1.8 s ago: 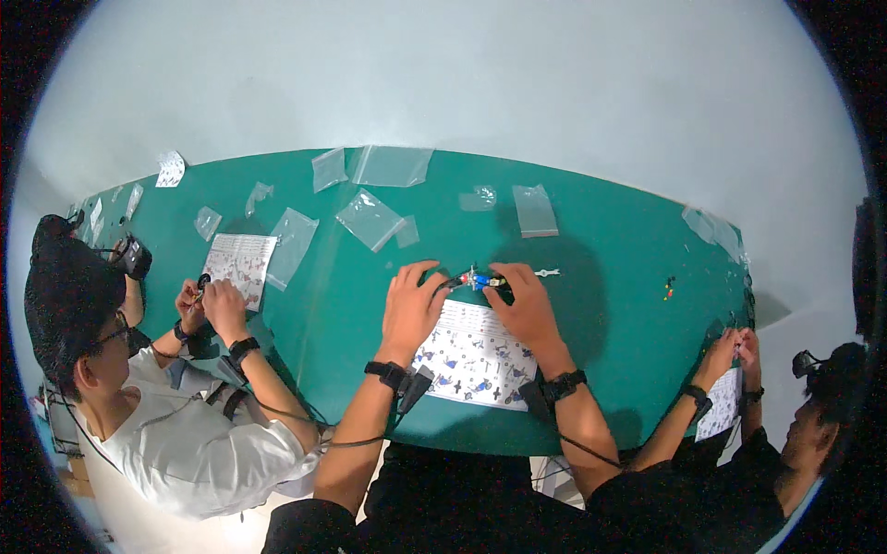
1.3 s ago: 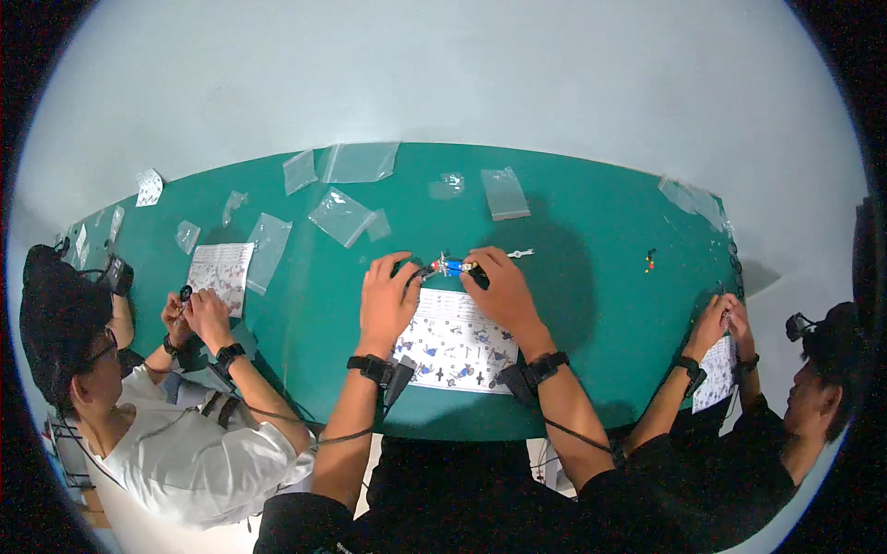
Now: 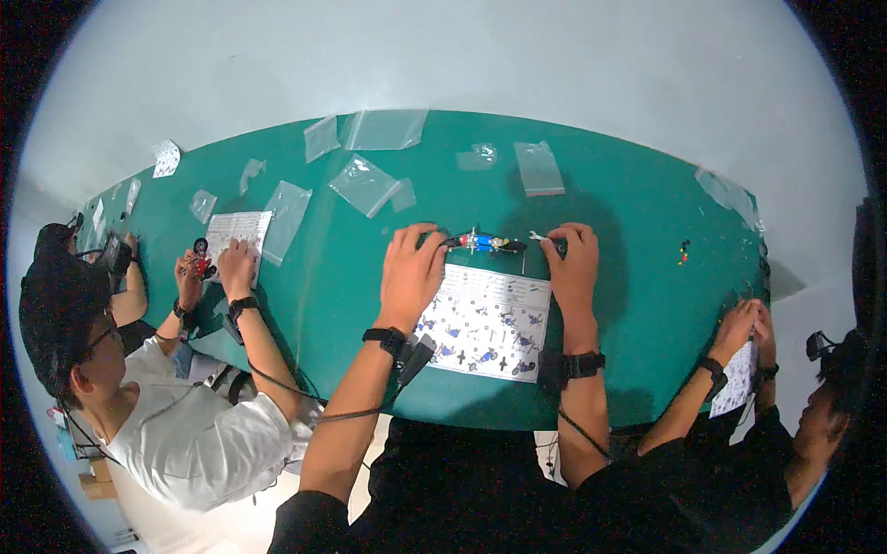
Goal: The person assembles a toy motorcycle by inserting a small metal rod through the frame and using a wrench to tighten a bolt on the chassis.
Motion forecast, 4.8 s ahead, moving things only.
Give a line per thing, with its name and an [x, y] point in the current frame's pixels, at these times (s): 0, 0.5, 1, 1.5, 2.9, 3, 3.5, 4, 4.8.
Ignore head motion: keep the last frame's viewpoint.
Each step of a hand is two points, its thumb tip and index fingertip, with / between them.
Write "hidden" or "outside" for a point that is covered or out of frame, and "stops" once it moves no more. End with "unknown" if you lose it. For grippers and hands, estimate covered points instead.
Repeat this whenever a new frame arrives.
left hand: [441, 250]/[441, 239] [440, 250]/[442, 238] [441, 252]/[443, 241] [440, 252]/[442, 241] [459, 270]/[462, 245] stops
right hand: [548, 241]/[554, 236] [541, 244]/[545, 238] [504, 255]/[508, 239] [512, 255]/[516, 241] [495, 267]/[498, 245] [493, 267]/[496, 247] [493, 263]/[497, 244] [500, 255]/[497, 245] [482, 263]/[483, 249]

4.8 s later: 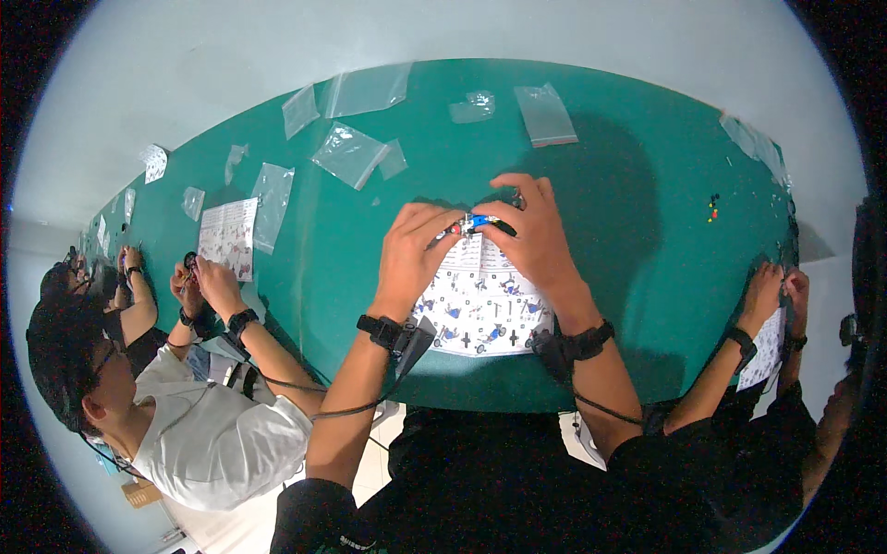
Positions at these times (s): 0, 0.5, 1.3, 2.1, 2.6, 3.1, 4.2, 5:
blue toy motorcycle: [475, 222] [477, 222] [479, 222] [486, 203] [493, 194] [493, 190] [463, 175] [474, 184]
small silver wrench: hidden hidden hidden [520, 228] [520, 228] [520, 228] [528, 210] [551, 190]
left hand: [459, 237]/[459, 213] [458, 236]/[461, 214] [457, 236]/[459, 214] [473, 218]/[471, 184] [483, 201]/[472, 178] [463, 189]/[459, 170] [443, 178]/[439, 175] [460, 193]/[450, 181]
right hand: [484, 228]/[484, 212] [485, 228]/[484, 213] [487, 230]/[491, 220] [506, 213]/[503, 195] [521, 197]/[520, 178] [533, 193]/[533, 175] [539, 213]/[542, 203] [559, 198]/[564, 191]

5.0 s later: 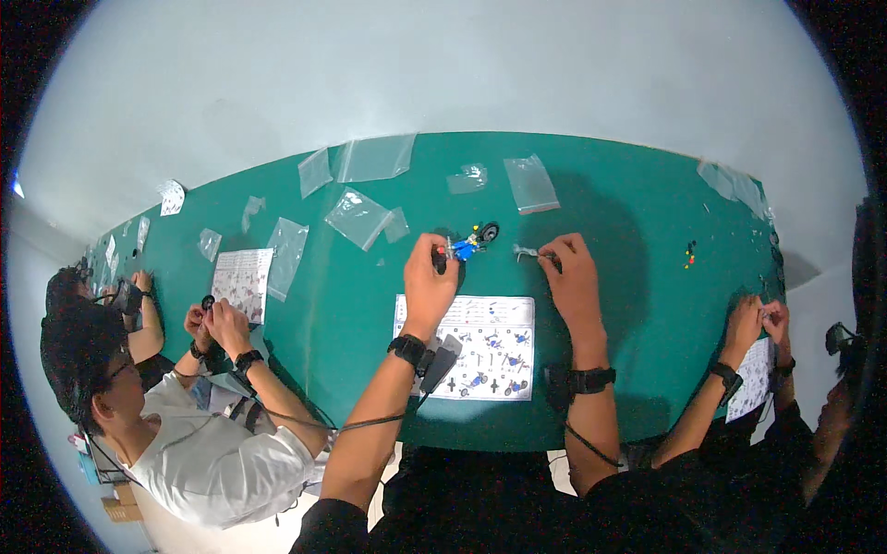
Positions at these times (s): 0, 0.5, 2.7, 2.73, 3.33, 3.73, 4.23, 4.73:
blue toy motorcycle: [464, 248] [471, 247] [488, 250] [488, 250] [491, 250] [491, 250] [487, 256] [486, 260]
thin L-shaped metal rod: hidden [529, 253] [505, 261] [506, 261] [505, 271] [515, 251] [519, 257] [504, 259]
left hand: [452, 256]/[443, 245] [458, 260]/[454, 246] [477, 268]/[482, 246] [477, 268]/[482, 246] [478, 268]/[484, 244] [474, 271]/[481, 246] [482, 272]/[480, 254] [485, 274]/[481, 256]
right hand: [541, 259]/[545, 252] [547, 249]/[550, 241] [519, 269]/[522, 262] [519, 270]/[523, 263] [514, 268]/[520, 266] [524, 255]/[525, 243] [528, 251]/[527, 249] [510, 264]/[510, 260]

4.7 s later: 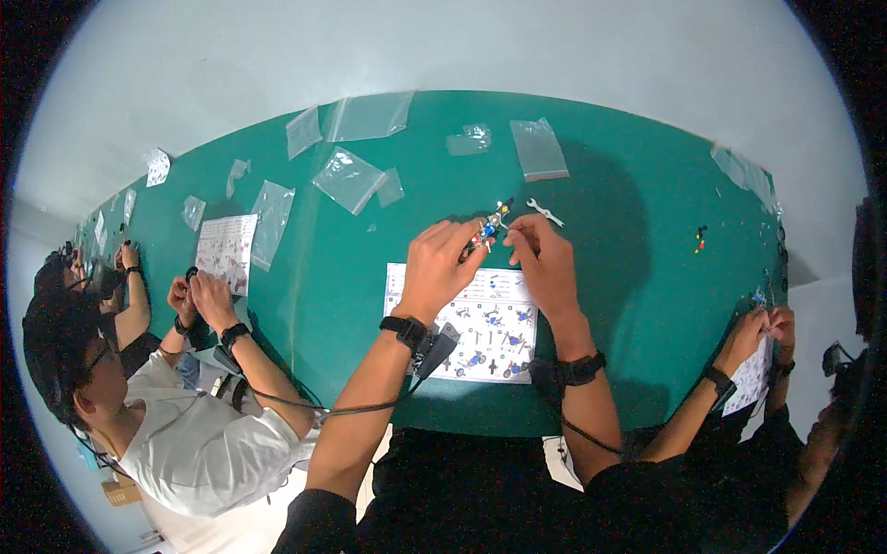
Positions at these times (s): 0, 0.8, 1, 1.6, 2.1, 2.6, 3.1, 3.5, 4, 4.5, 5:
blue toy motorcycle: [488, 229] [489, 229] [490, 227] [489, 225] [493, 226] [494, 228] [491, 230] [490, 226] [491, 210] stops
thin L-shaped metal rod: [506, 229] [507, 224] [511, 223] [510, 224] [535, 229] [519, 231] [520, 237] [516, 232] [515, 232] [515, 239] [505, 228]
left hand: [486, 244]/[482, 225] [484, 244]/[482, 224] [485, 241]/[482, 224] [484, 239]/[481, 221] [485, 245]/[484, 222] [485, 249]/[487, 223] [483, 255]/[488, 230] [483, 253]/[489, 228] [484, 227]/[482, 206] [492, 223]/[491, 198] [493, 228]/[495, 202]
right hand: [513, 234]/[512, 230] [509, 232]/[515, 228] [514, 231]/[519, 227] [518, 236]/[523, 233] [523, 231]/[528, 229] [513, 236]/[522, 232] [515, 238]/[524, 242] [513, 236]/[523, 242] [526, 235]/[523, 222] stops

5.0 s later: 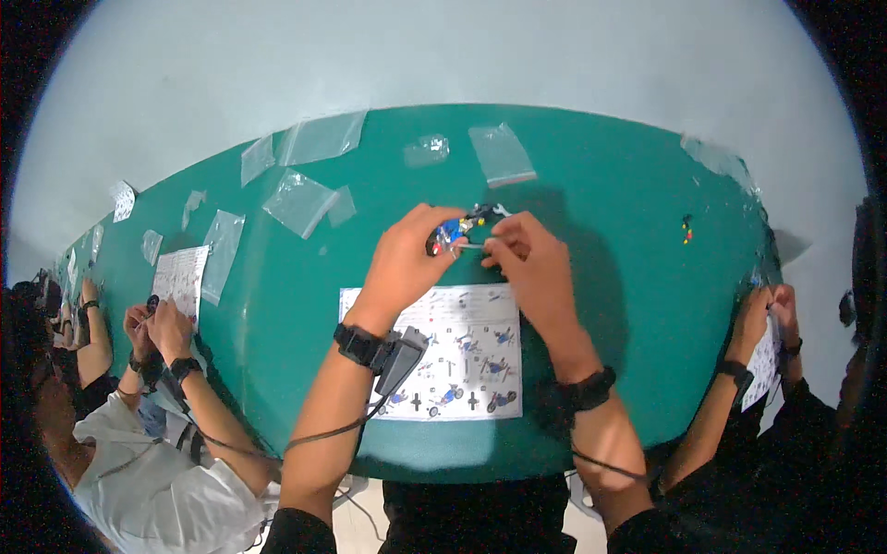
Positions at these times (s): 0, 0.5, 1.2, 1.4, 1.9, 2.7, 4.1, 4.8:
blue toy motorcycle: [457, 230] [462, 237] [457, 239] [457, 239] [456, 235] [445, 226] [459, 244] [449, 248]
thin L-shaped metal rod: [471, 247] [478, 252] [462, 259] [464, 261] [464, 252] [466, 234] [483, 232] hidden
right hand: [489, 243]/[492, 240] [496, 244]/[494, 237] [464, 260]/[458, 250] [468, 264]/[464, 252] [463, 279]/[463, 262] [465, 265]/[461, 240] [472, 256]/[480, 234] [478, 258]/[485, 242]

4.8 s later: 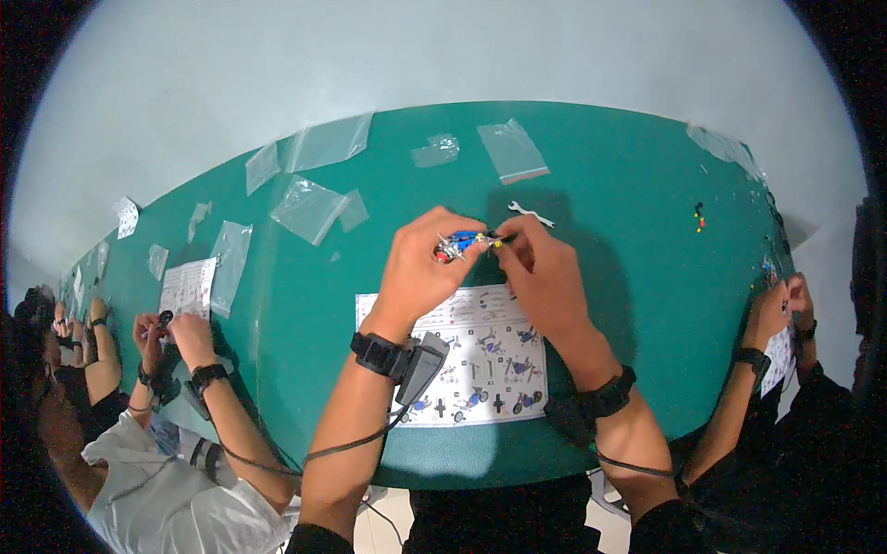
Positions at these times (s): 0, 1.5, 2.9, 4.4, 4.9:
blue toy motorcycle: [466, 242] [473, 236] [478, 232] [479, 235] [490, 239]
left hand: [481, 243]/[479, 226] [473, 238]/[465, 213] [471, 237]/[468, 204] [466, 240]/[469, 217] [478, 245]/[486, 226]
right hand: [496, 252]/[501, 235] [517, 227]/[519, 232] [532, 214]/[534, 227] [510, 238]/[521, 227] [513, 239]/[518, 222]

